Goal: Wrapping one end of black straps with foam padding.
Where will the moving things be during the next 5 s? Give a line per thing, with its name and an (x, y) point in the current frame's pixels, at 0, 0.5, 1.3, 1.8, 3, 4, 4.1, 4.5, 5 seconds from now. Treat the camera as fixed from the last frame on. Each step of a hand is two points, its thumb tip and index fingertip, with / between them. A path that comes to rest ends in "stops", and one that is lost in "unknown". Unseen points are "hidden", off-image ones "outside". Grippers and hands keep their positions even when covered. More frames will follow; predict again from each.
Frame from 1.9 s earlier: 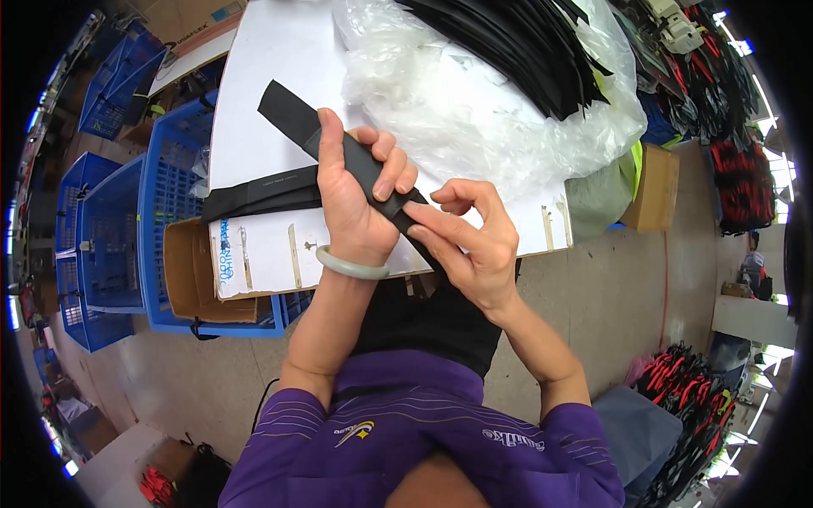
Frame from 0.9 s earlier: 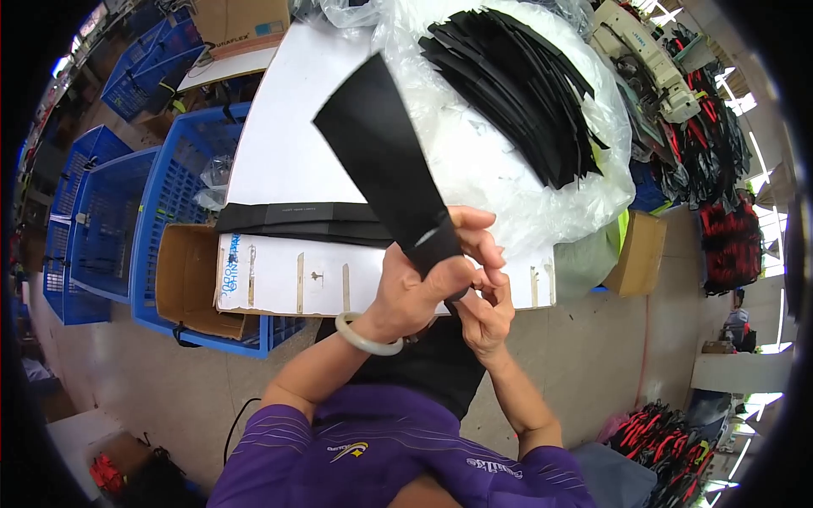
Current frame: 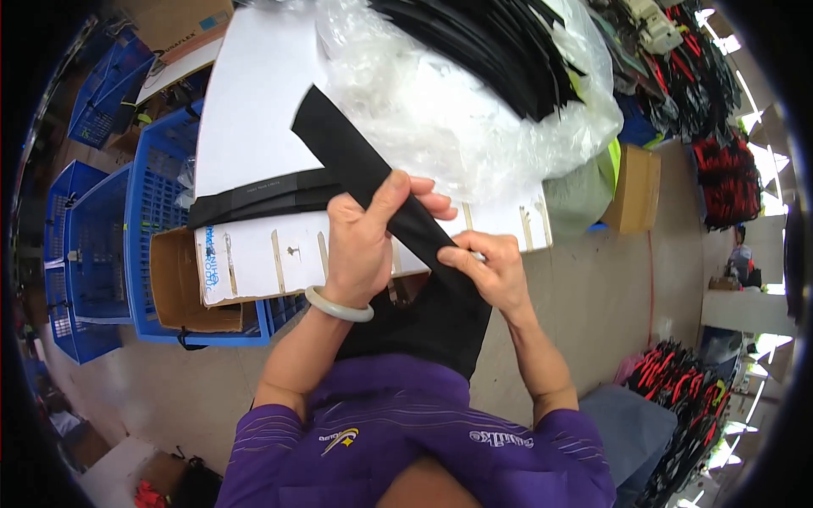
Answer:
black strap with sleeve: (400, 213) (435, 249) (431, 244) (428, 244) (434, 239) (425, 249) (423, 250) (422, 244) (282, 182)
left hand: (398, 176)/(428, 183) (436, 303)/(452, 250) unknown
right hand: (445, 253)/(446, 254) (462, 259)/(462, 242) (475, 262)/(476, 233) (482, 256)/(478, 232) (501, 227)/(505, 208) (353, 259)/(365, 250) (352, 259)/(364, 250) (371, 226)/(371, 225) (529, 134)/(526, 133)

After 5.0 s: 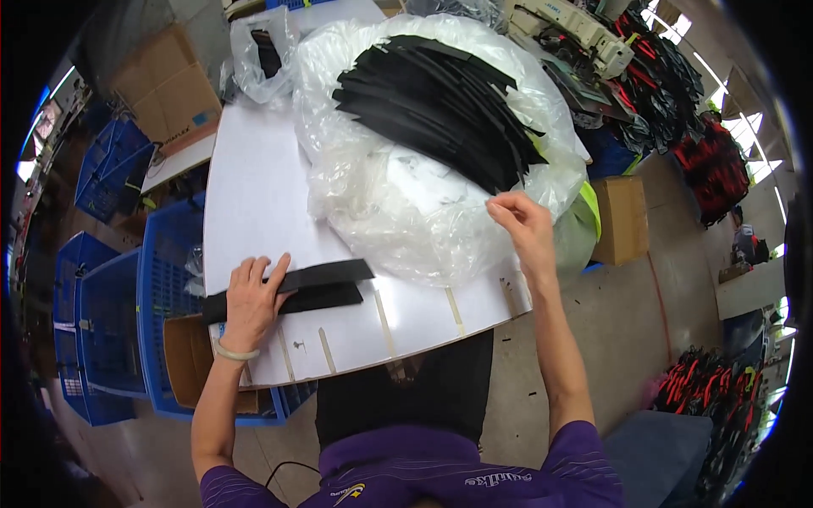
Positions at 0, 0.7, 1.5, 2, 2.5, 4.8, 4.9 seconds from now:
black strap with sleeve: hidden hidden (463, 109) (421, 95) (389, 265) (346, 261) (346, 262)
left hand: (285, 294)/(288, 260) (306, 305)/(287, 275) (307, 308)/(288, 279) (307, 288)/(284, 251) (382, 241)/(390, 238) (315, 229)/(348, 234) (316, 229)/(348, 238)
right hand: (492, 209)/(491, 209) (423, 153)/(428, 132) (439, 96)/(453, 85) (430, 99)/(418, 120) (414, 293)/(427, 306) (373, 297)/(382, 271) (374, 297)/(382, 273)

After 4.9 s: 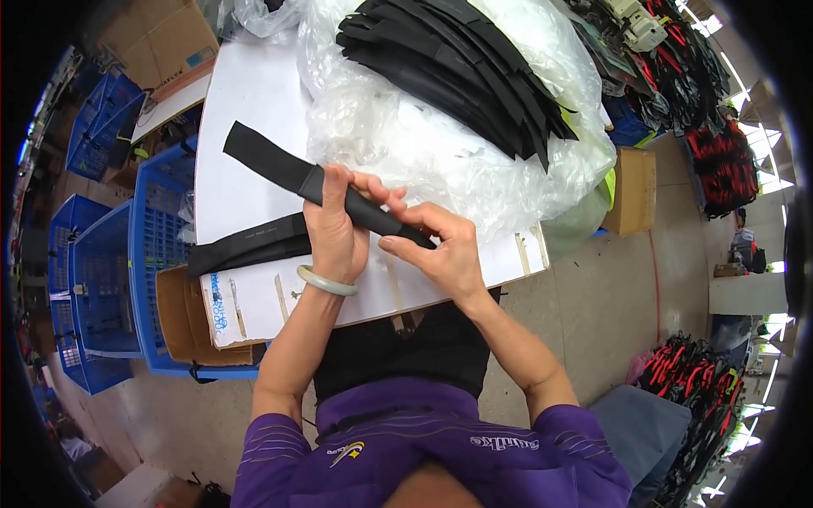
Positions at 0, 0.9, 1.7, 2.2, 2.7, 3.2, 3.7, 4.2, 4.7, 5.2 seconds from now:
black strap with sleeve: (356, 206) (343, 217) (352, 232) (363, 231) (336, 226) (325, 227) (331, 226) (353, 235) (358, 239) (409, 229)
white foam padding piece: hidden (446, 140) (387, 217) (391, 217) (406, 264) (393, 264) (378, 265) hidden hidden hidden
left hand: (325, 168)/(360, 179) (363, 188)/(369, 176) (391, 219)/(394, 210) (387, 203)/(395, 212) (297, 171)/(328, 191) (283, 175)/(318, 184) (292, 173)/(324, 192) (314, 176)/(347, 197) (314, 184)/(361, 202) (399, 263)/(422, 255)
right hand: (384, 246)/(395, 220) (465, 132)/(461, 139) (403, 229)/(415, 219) (391, 232)/(402, 232) (397, 276)/(421, 266) (411, 278)/(425, 264) (405, 278)/(410, 268) (391, 266)/(411, 259) (402, 271)/(414, 252) (471, 257)/(476, 248)

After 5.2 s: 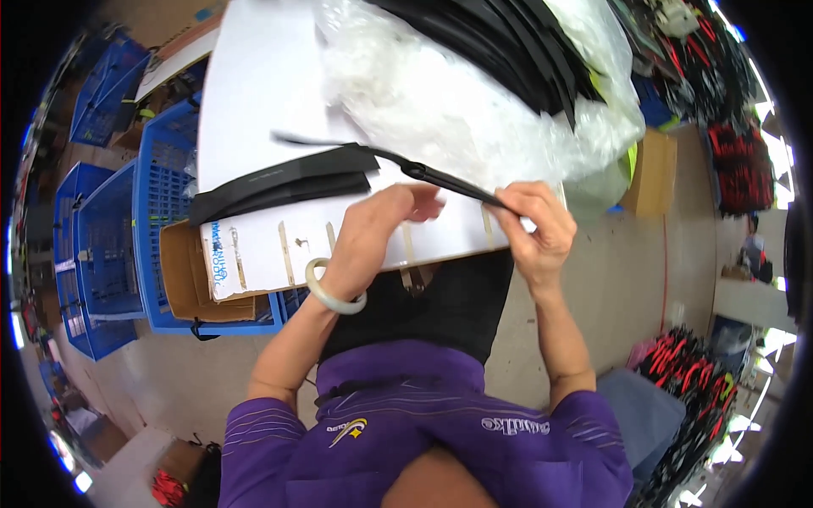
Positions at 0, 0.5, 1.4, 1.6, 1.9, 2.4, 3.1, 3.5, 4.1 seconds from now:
black strap with sleeve: (426, 174) (449, 229) (445, 231) (445, 229) (445, 227) (442, 228) stops
left hand: (413, 208)/(438, 202) (440, 271)/(457, 222) (454, 266)/(473, 224) (454, 259)/(468, 222) (458, 257)/(471, 223) (456, 256)/(470, 222) (471, 258)/(478, 223) stops
right hand: (491, 209)/(498, 199) (489, 259)/(492, 228) (493, 239)/(487, 219) (495, 239)/(486, 219) (496, 239)/(487, 219) (495, 240)/(487, 220) (370, 237)/(376, 228) stops

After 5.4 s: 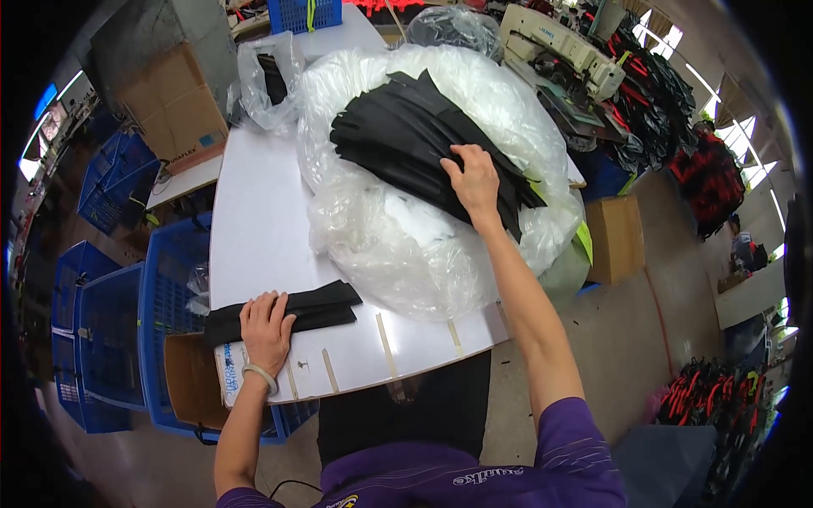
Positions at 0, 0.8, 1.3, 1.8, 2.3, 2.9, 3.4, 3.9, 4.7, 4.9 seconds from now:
black strap with sleeve: (282, 306) (268, 288) stops
black strap with sleeve: (457, 152) (391, 304) (388, 303) (387, 306) (350, 303) (358, 299) (344, 325) (335, 317) (321, 320) (324, 317)
white foam padding piece: hidden hidden hidden hidden hidden (384, 271) (382, 312) (394, 346) (382, 345) (376, 345)
left hand: (291, 318)/(283, 297) (383, 285)/(402, 281) (371, 274)/(396, 281) (369, 272)/(390, 280) (335, 265)/(350, 288) (380, 277)/(374, 262) (368, 304)/(370, 304) (283, 270)/(322, 292) (260, 277)/(306, 296) (263, 274)/(304, 293)
right hand: (447, 162)/(455, 151) (415, 333)/(419, 335) (417, 332)/(423, 318) (406, 338)/(418, 314) (422, 246)/(429, 241) (397, 273)/(403, 262) (379, 324)/(391, 309) (395, 355)/(411, 344) (399, 357)/(406, 344) (400, 360)/(399, 353)

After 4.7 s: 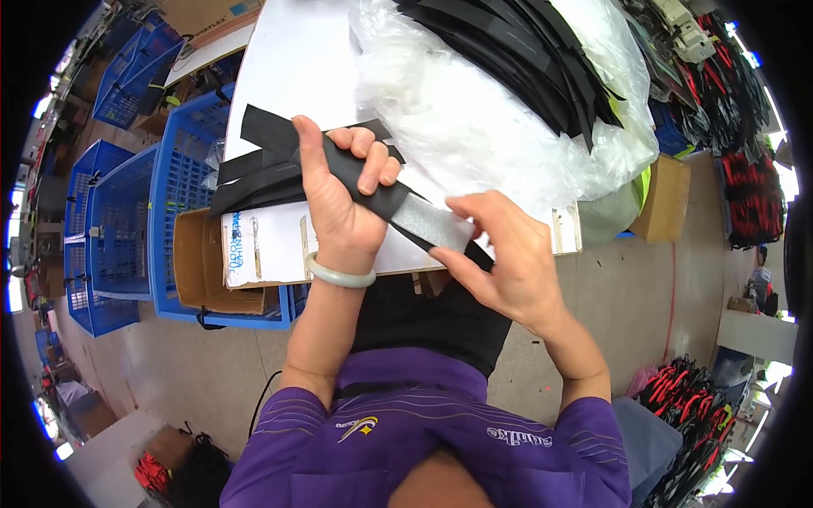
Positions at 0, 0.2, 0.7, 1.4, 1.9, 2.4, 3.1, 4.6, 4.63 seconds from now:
black strap with sleeve: (360, 180) (362, 179) (354, 180) (363, 177) (370, 178) (362, 179) (406, 203) (466, 231) (466, 232)
white foam padding piece: (432, 224) (424, 222) (425, 219) (409, 212) (402, 215) hidden hidden hidden hidden
left hand: (288, 121)/(344, 149) (291, 119)/(343, 146) (286, 130)/(342, 149) (313, 114)/(353, 144) (333, 115)/(361, 143) (321, 123)/(354, 144) (477, 217)/(434, 211) (454, 276)/(487, 240) (454, 275)/(489, 240)
right hand: (448, 243)/(463, 227) (448, 246)/(453, 237) (437, 242)/(449, 222) (418, 230)/(426, 223) (410, 218)/(418, 208) (389, 248)/(396, 210) (417, 257)/(426, 244) (507, 262)/(514, 240) (507, 261)/(514, 240)

